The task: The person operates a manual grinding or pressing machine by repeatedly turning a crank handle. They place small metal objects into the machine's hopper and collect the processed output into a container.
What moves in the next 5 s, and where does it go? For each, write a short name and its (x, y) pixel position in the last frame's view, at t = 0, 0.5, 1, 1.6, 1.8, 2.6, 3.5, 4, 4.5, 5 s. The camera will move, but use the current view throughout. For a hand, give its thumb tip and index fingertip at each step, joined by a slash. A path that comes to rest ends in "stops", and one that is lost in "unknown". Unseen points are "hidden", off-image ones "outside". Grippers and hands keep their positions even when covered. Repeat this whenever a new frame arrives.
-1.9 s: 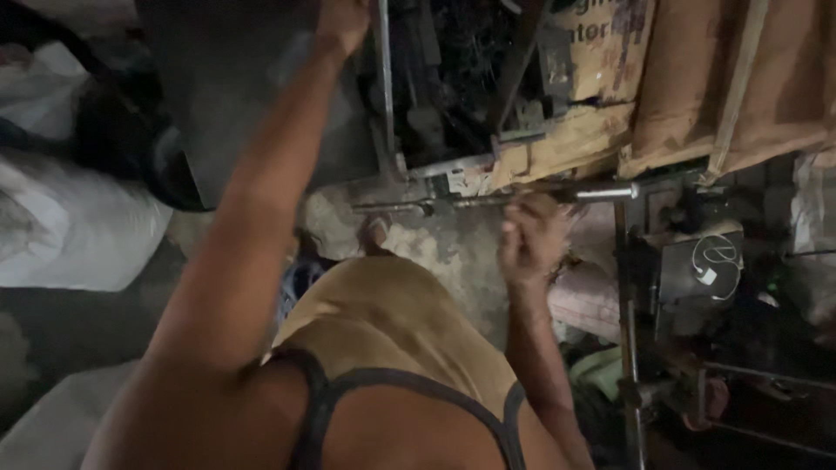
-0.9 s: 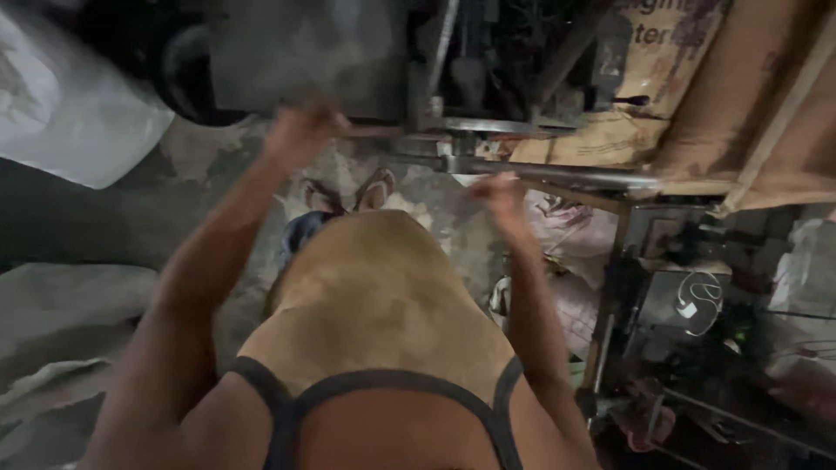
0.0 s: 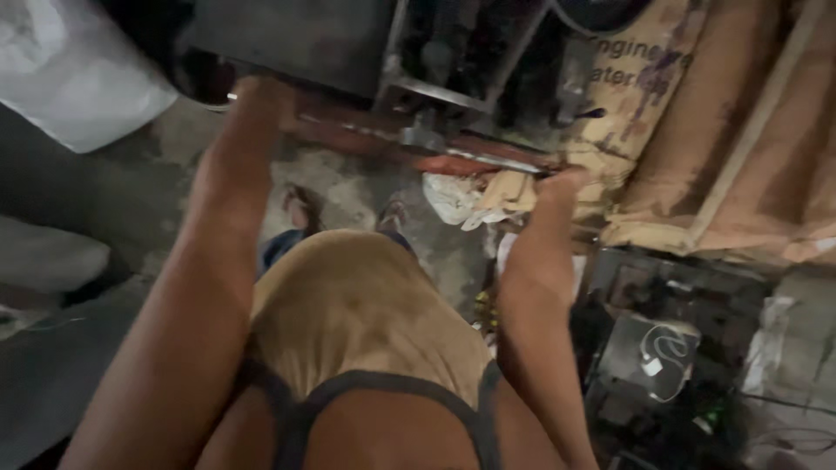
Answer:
long steel crank bar: (422, 137) (412, 143) (388, 151) (385, 161) (387, 162) (388, 166) (389, 165) (392, 164) (398, 172) (415, 152)
small black-knobbed control lever: (590, 112) (590, 112) (564, 81) (574, 57) (577, 54) (582, 51) (586, 50) (586, 54) (598, 60) (579, 125)
left hand: (300, 133)/(288, 115) (315, 145)/(319, 126) (297, 147)/(293, 126) (294, 162)/(284, 150) (298, 163)/(278, 154) (302, 158)/(282, 143) (301, 156)/(284, 144) (307, 151)/(302, 135) (307, 156)/(288, 149) (316, 150)/(304, 137)
right hand: (579, 158)/(565, 148) (563, 158)/(562, 153) (567, 69)/(576, 56) (572, 45)/(574, 46) (573, 43)/(575, 42) (578, 39)/(578, 38) (583, 39)/(583, 38) (585, 39)/(586, 36) (606, 40)/(604, 27) (579, 109)/(577, 114)

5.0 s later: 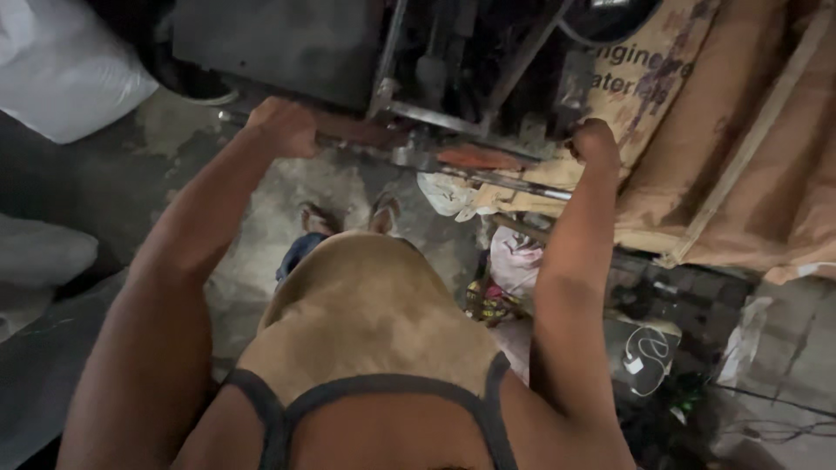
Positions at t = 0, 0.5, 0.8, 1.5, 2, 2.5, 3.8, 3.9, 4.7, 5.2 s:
long steel crank bar: (411, 157) (429, 162) (423, 166) (424, 171) (405, 176) (424, 189) (378, 161) stops
steel mold block: hidden hidden hidden hidden hidden hidden hidden hidden (317, 50) (358, 15)
left hand: (312, 153)/(301, 139) (325, 155)/(317, 139) (290, 152)/(278, 139) (293, 164)/(287, 157) (257, 159)/(257, 156) (191, 143)/(192, 136) unknown
right hand: (575, 126)/(574, 131) (596, 135)/(587, 133) (599, 146)/(589, 139) (623, 189)/(611, 199) (291, 163)/(279, 158) (533, 195)/(525, 190) outside outside (437, 110)/(435, 127) (429, 105)/(432, 120)

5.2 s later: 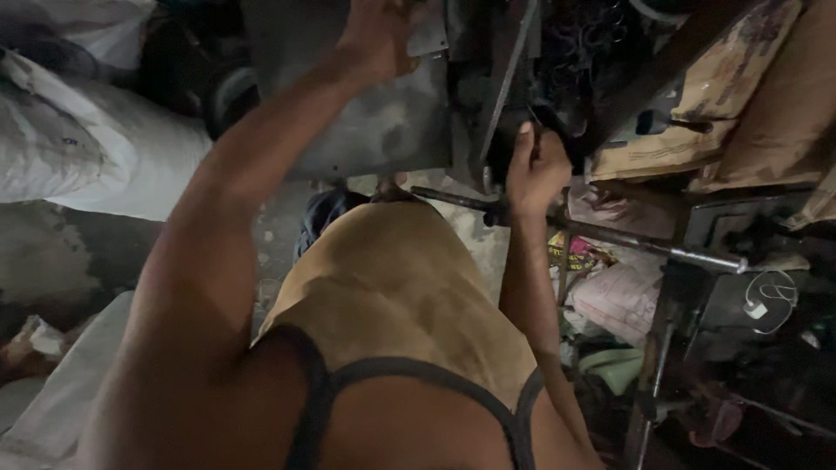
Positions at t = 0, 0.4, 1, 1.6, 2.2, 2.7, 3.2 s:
steel mold block: (425, 33) (393, 118) (344, 125) (339, 126) (357, 122) (347, 124) (344, 116)
flat steel mold plate: hidden (413, 50) (413, 50) (413, 50) (429, 93) (394, 75) (371, 122)
thin metal pick tool: (536, 120) (540, 115) (389, 143) (412, 115) hidden hidden hidden
left hand: (416, 69)/(419, 14) (397, 150)/(413, 90) (347, 171)/(331, 99) (343, 177)/(296, 111) (349, 170)/(313, 104) (353, 169)/(320, 98) (341, 159)/(331, 104)
right hand: (527, 126)/(530, 138) (530, 126)/(536, 149) (399, 153)/(398, 143) (431, 118)/(424, 110) (434, 48)/(437, 1) (435, 103)/(402, 41) (370, 161)/(373, 78)

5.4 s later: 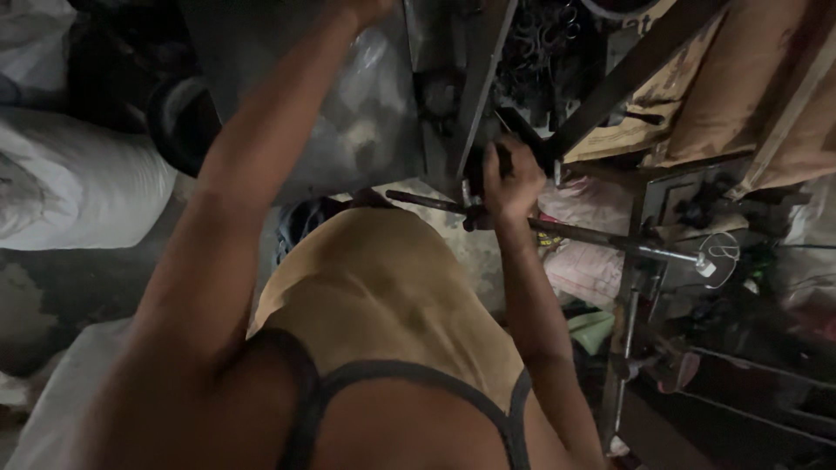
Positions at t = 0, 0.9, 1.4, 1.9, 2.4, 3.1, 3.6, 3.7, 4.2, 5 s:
long steel crank bar: (481, 217) (481, 217) (480, 203) (488, 185) (492, 186) (461, 170) (450, 183) (445, 186) (438, 195) (435, 200)
small black-knobbed control lever: (645, 117) (645, 117) (645, 117) (645, 117) (645, 117) (645, 117) (645, 117) (652, 117) (624, 87) (640, 67)
thin metal pick tool: (504, 125) (550, 139) hidden hidden hidden hidden hidden hidden hidden hidden
right hand: (492, 146)/(503, 138) (557, 173)/(566, 160) (604, 205)/(626, 193) (511, 221)/(496, 212) (705, 171)/(689, 163) (631, 159)/(616, 147) (672, 154)/(679, 145) (676, 128)/(686, 117) (633, 88)/(637, 79) (650, 66)/(652, 58)

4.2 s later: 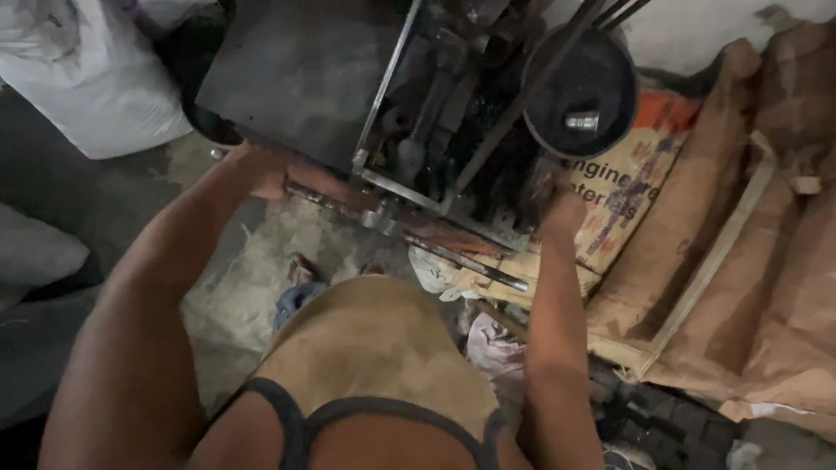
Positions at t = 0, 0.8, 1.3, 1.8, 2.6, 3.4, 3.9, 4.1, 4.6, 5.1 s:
long steel crank bar: (381, 222) (380, 230) (384, 228) (382, 230) (387, 232) (378, 230) (401, 224) (413, 227) (421, 226) (412, 224)
small black-knobbed control lever: (549, 193) (562, 178) (565, 176) (568, 173) (572, 173) (580, 176) (555, 230) (557, 233) (564, 232) (571, 218)
left hand: (290, 200)/(279, 187) (294, 213)/(280, 198) (304, 209)/(292, 195) (306, 209)/(297, 199) (309, 210)/(299, 200) (305, 206)/(294, 200) (324, 207)/(319, 192) (325, 206)/(321, 192) (315, 207)/(309, 188) (284, 195)/(282, 186)
right hand: (548, 181)/(554, 178) (561, 165)/(564, 163) (563, 164)/(569, 160) (566, 162)/(571, 160) (570, 162)/(571, 162) (586, 167)/(584, 162) (562, 215)/(563, 214) (566, 223)/(563, 216) (581, 226)/(574, 220) (576, 251)/(568, 252)

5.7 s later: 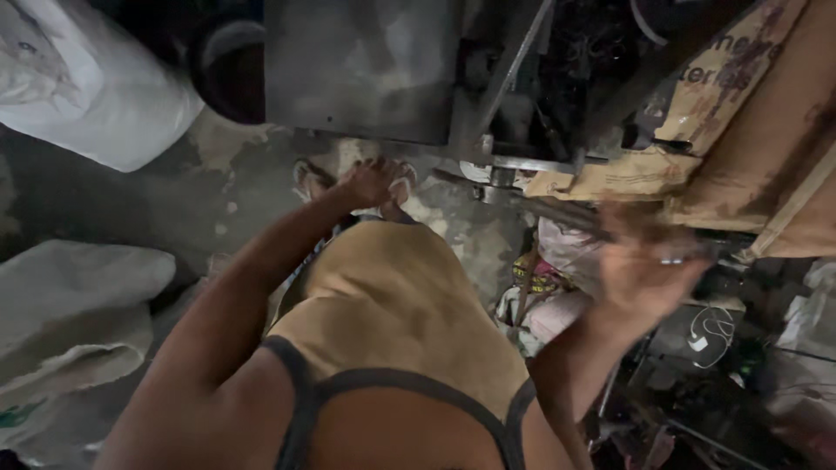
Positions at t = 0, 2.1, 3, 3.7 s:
long steel crank bar: (494, 192) (488, 211) stops
steel mold block: hidden outside (365, 86) (422, 54)
left hand: (386, 192)/(392, 164) outside (375, 129)/(363, 37) (410, 79)/(443, 20)
right hand: (654, 249)/(626, 237) outside (661, 19)/(655, 9) (519, 126)/(525, 125)

